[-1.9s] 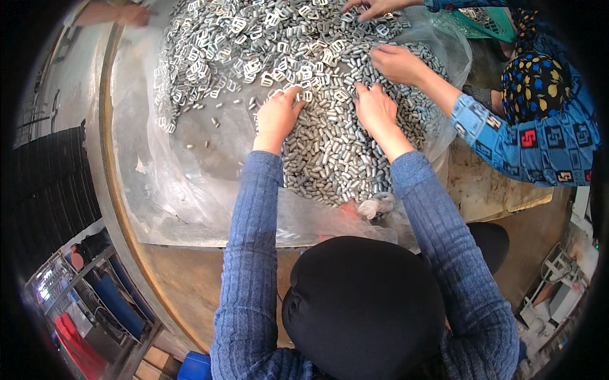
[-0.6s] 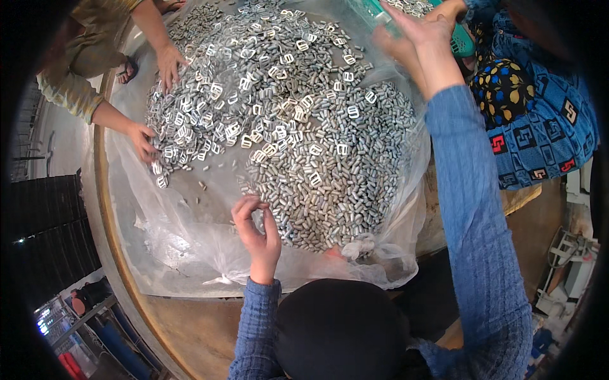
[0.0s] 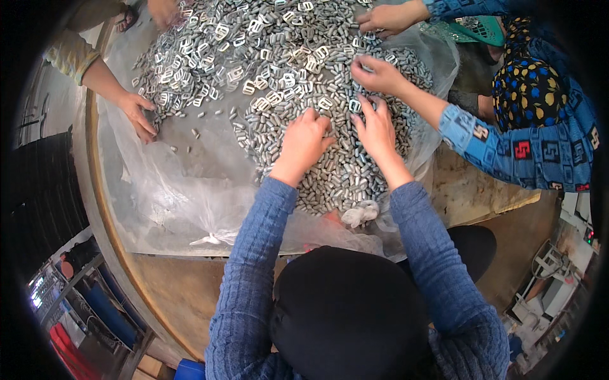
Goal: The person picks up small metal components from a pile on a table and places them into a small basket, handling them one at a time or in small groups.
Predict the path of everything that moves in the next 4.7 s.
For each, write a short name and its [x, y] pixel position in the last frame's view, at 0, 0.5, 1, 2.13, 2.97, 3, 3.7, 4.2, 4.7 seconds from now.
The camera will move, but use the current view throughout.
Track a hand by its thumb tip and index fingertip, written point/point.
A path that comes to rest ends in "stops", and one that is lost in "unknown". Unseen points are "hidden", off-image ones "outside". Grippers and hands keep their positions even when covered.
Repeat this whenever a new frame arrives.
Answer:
handful of silver metal buckles: [355, 105] [324, 106] [340, 116] [355, 130] [359, 144] [359, 143] [364, 131] [366, 155] [357, 164]
silver metal buckle: hidden hidden hidden [296, 146] [276, 144] [273, 140] [298, 139] hidden hidden
left hand: [328, 136]/[324, 126] [282, 111]/[290, 105] [273, 104]/[276, 103] [294, 146]/[296, 141] [279, 139]/[281, 130] [278, 139]/[281, 129] [300, 141]/[300, 135] [327, 147]/[320, 141] [352, 170]/[354, 151]
right hand: [353, 118]/[359, 100] [331, 110]/[332, 104] [344, 107]/[339, 101] [347, 134]/[347, 121] [358, 120]/[350, 115] [360, 117]/[349, 113] [353, 132]/[355, 126] [366, 134]/[359, 126] [359, 137]/[340, 135]

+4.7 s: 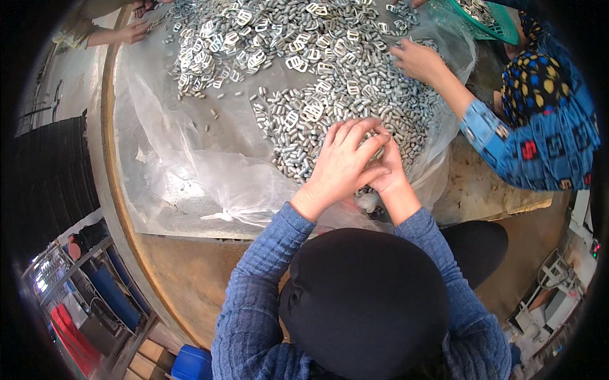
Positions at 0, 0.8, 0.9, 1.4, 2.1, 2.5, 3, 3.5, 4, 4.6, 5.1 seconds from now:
handful of silver metal buckles: [375, 149] [372, 132] [372, 130] [366, 137] [354, 136] [363, 135] [351, 152] [352, 153] [367, 149] [360, 153] [385, 147]
silver metal buckle: hidden hidden hidden hidden [334, 128] [328, 128] [333, 142] [328, 152] [332, 154] [339, 140] [316, 146]
left hand: [370, 153]/[372, 133] [308, 108]/[298, 102] [300, 109]/[292, 106] [322, 102]/[315, 88] [325, 123]/[326, 120] [317, 121]/[321, 118] [324, 131]/[331, 128] [331, 136]/[334, 134] [326, 141]/[328, 136] [341, 143]/[343, 133] [316, 116]/[327, 123]
right hand: [377, 122]/[359, 120] [383, 114]/[366, 109] [383, 113]/[366, 107] [374, 115]/[358, 112] [343, 137]/[340, 124] [348, 132]/[346, 121] [347, 134]/[339, 129] [346, 154]/[347, 146] [351, 155]/[353, 145] [352, 154]/[357, 143] [381, 130]/[384, 123]

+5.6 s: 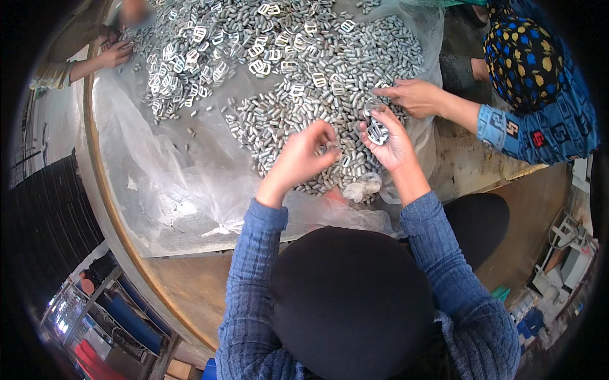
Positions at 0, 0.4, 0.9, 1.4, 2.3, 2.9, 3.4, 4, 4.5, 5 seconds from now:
handful of silver metal buckles: [377, 130] [369, 133] [374, 51] outside hidden hidden hidden hidden hidden hidden
bunch of interlocked silver buckles: hidden hidden hidden hidden hidden [317, 122] [326, 152] [318, 216] [387, 274] outside
left hand: [332, 150]/[329, 138] [339, 155]/[338, 144] [350, 142]/[350, 123] [275, 148]/[276, 135] [295, 75]/[294, 58] [307, 135]/[303, 115] [315, 144]/[319, 136] [307, 217]/[313, 203] [386, 270]/[399, 242] outside
right hand: [374, 112]/[376, 108] [368, 113]/[364, 111] [336, 123]/[321, 118] outside [326, 90]/[322, 70] [333, 131]/[331, 120] [345, 154]/[346, 149] [333, 218]/[330, 207] [403, 296]/[412, 266] outside

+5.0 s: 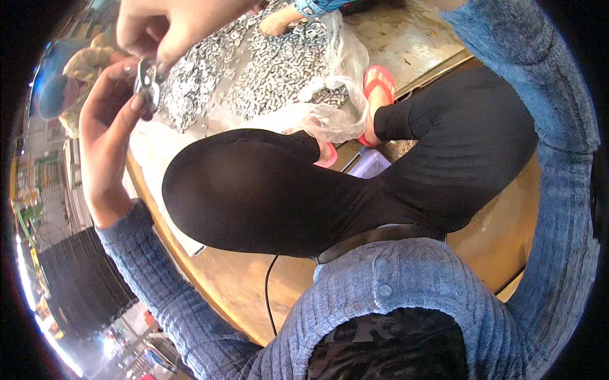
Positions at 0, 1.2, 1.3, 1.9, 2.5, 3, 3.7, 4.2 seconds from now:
bunch of interlocked silver buckles: [147, 84] hidden hidden hidden [198, 29] [212, 19] [191, 77] [242, 90]
white mesh net: [276, 123] [257, 113] [254, 116] [245, 134] [230, 156] [235, 147] [249, 143] [219, 148]
left hand: [137, 95]/[137, 66] [232, 107]/[235, 98] [232, 108]/[234, 98] [228, 128]/[234, 114] [296, 82]/[297, 75] [251, 80]/[253, 74] [327, 91]/[328, 85] [232, 99]/[240, 94]
right hand: [168, 58]/[165, 48] outside outside [163, 18]/[161, 12] [223, 12]/[228, 8] [216, 19]/[222, 16] [195, 73]/[198, 69] [248, 86]/[247, 85]

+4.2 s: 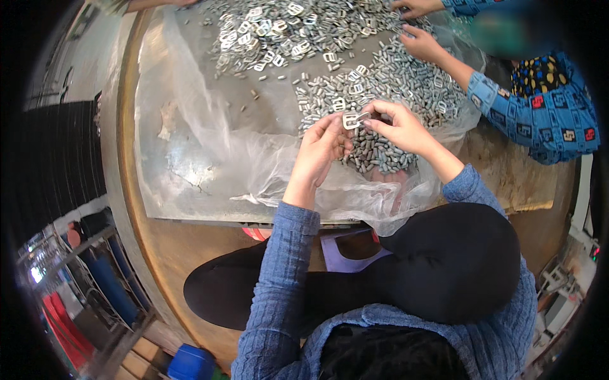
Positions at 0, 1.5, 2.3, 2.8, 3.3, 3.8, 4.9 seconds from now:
bunch of interlocked silver buckles: [355, 120] [378, 104] [379, 110] [348, 77] [378, 83] [404, 90] [383, 120]
left hand: [338, 121]/[346, 117] [324, 105]/[323, 101] [363, 106]/[357, 106] [315, 69]/[318, 72] [406, 100]/[404, 91] [355, 89]/[355, 83] [361, 116]/[361, 106]
right hand: [366, 124]/[363, 118] [369, 114]/[372, 103] [367, 115]/[367, 107] [349, 96]/[347, 81] [398, 84]/[386, 81] [400, 93]/[397, 85] [384, 100]/[374, 99]

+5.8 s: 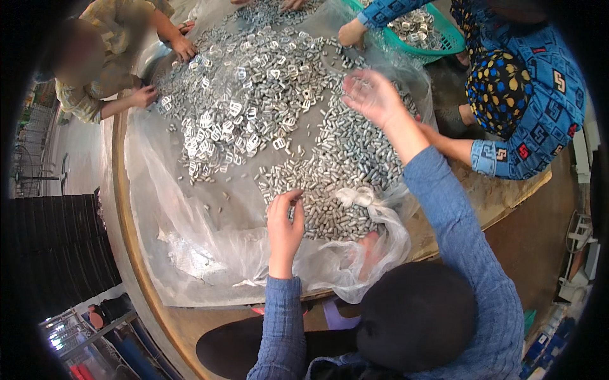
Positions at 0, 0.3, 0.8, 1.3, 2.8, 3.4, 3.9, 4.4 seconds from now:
few silver metal buckles: hidden hidden hidden hidden [276, 197] [265, 197] [271, 186] [285, 180]
few silver metal buckles: hidden hidden hidden hidden [313, 162] [300, 169] [318, 152] [326, 150]
left hand: [295, 204]/[295, 195] [296, 204]/[297, 198] [281, 148]/[273, 140] [199, 150]/[194, 155] [267, 184]/[270, 183] [275, 185]/[273, 186] [269, 174]/[267, 168] [276, 180]/[282, 182]
right hand: [368, 69]/[357, 72] [342, 141]/[336, 139] [328, 160]/[324, 154] [289, 123]/[293, 101] [311, 165]/[311, 156] [302, 170]/[301, 157] [316, 146]/[312, 143] [316, 154]/[315, 150]

